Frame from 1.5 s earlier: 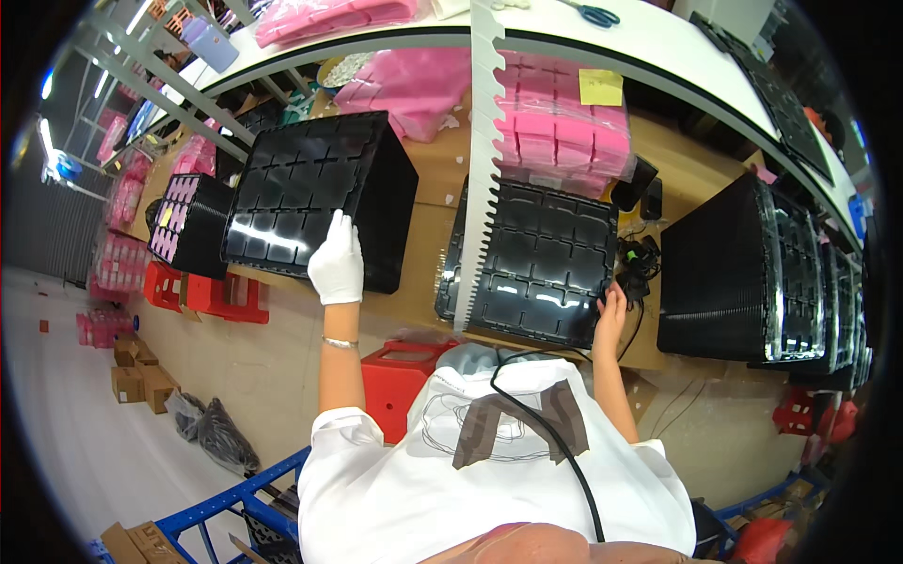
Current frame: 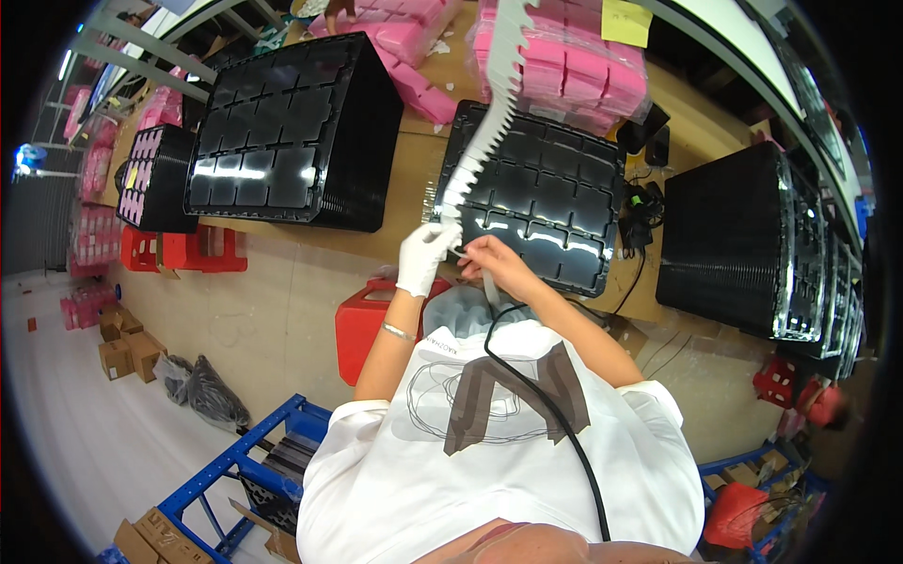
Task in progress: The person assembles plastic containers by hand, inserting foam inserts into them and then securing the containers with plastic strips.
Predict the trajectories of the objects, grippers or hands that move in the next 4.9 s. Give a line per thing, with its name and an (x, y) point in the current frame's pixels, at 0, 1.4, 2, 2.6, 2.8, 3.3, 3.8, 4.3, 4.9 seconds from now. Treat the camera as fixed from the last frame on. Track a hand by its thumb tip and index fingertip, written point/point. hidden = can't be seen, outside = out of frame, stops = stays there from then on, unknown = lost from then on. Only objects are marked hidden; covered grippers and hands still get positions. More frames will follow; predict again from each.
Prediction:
long white serrated strip of adhesive tabs: (480, 148) (458, 145) (444, 143) (465, 148) (459, 147) (470, 151) (451, 137) (437, 116) (459, 123)
left hand: (453, 233)/(455, 233) (432, 239)/(428, 237) (429, 239)/(433, 239) (433, 241)/(434, 239) (431, 242)/(432, 238) (433, 240)/(432, 234) (440, 224)/(441, 221) (446, 192)/(448, 192) (444, 196)/(446, 196)
right hand: (473, 248)/(467, 257) (454, 229)/(458, 223) (455, 230)/(459, 225) (455, 234)/(461, 229) (454, 237)/(461, 231) (457, 233)/(459, 229) (450, 238)/(454, 235) (480, 127)/(482, 125) (474, 123)/(480, 121)

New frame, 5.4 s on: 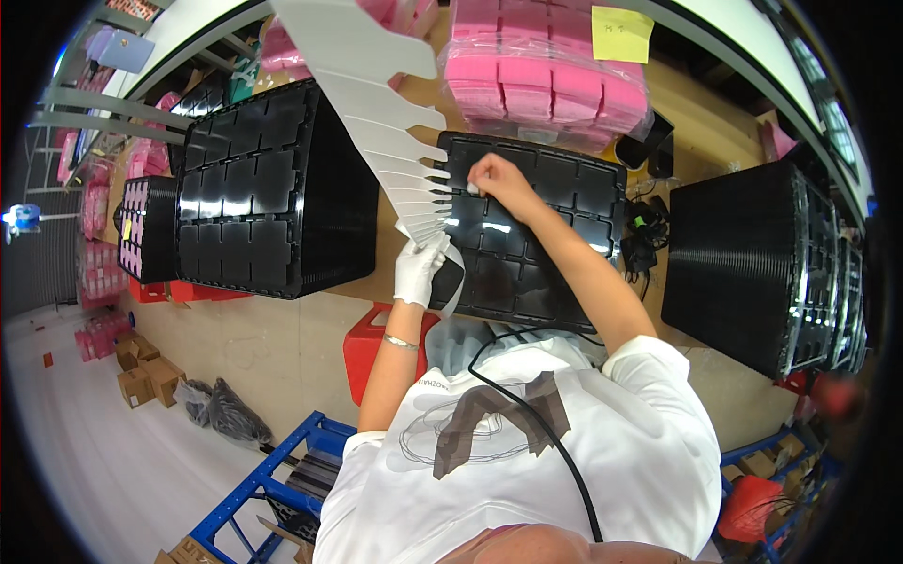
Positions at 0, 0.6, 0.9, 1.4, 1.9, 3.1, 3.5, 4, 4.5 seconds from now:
long white serrated strip of adhesive tabs: (404, 176) (358, 202) (387, 202) (384, 213) (381, 221) (446, 213) (444, 211) (450, 215) (416, 241)
left hand: (441, 241)/(437, 232) (497, 233)/(499, 229) (513, 237)/(514, 234) (507, 234)/(507, 230) (510, 238)/(510, 236) (511, 286)/(511, 283) (504, 287)/(504, 281) (505, 303)/(501, 290) (474, 339)/(468, 326)
right hand: (474, 185)/(474, 179) (525, 248)/(527, 244) (598, 181)/(603, 180) (597, 174)/(604, 174) (598, 190)/(600, 191) (580, 303)/(586, 302) (580, 303)/(586, 302) (610, 326)/(610, 327) (634, 356)/(627, 358)

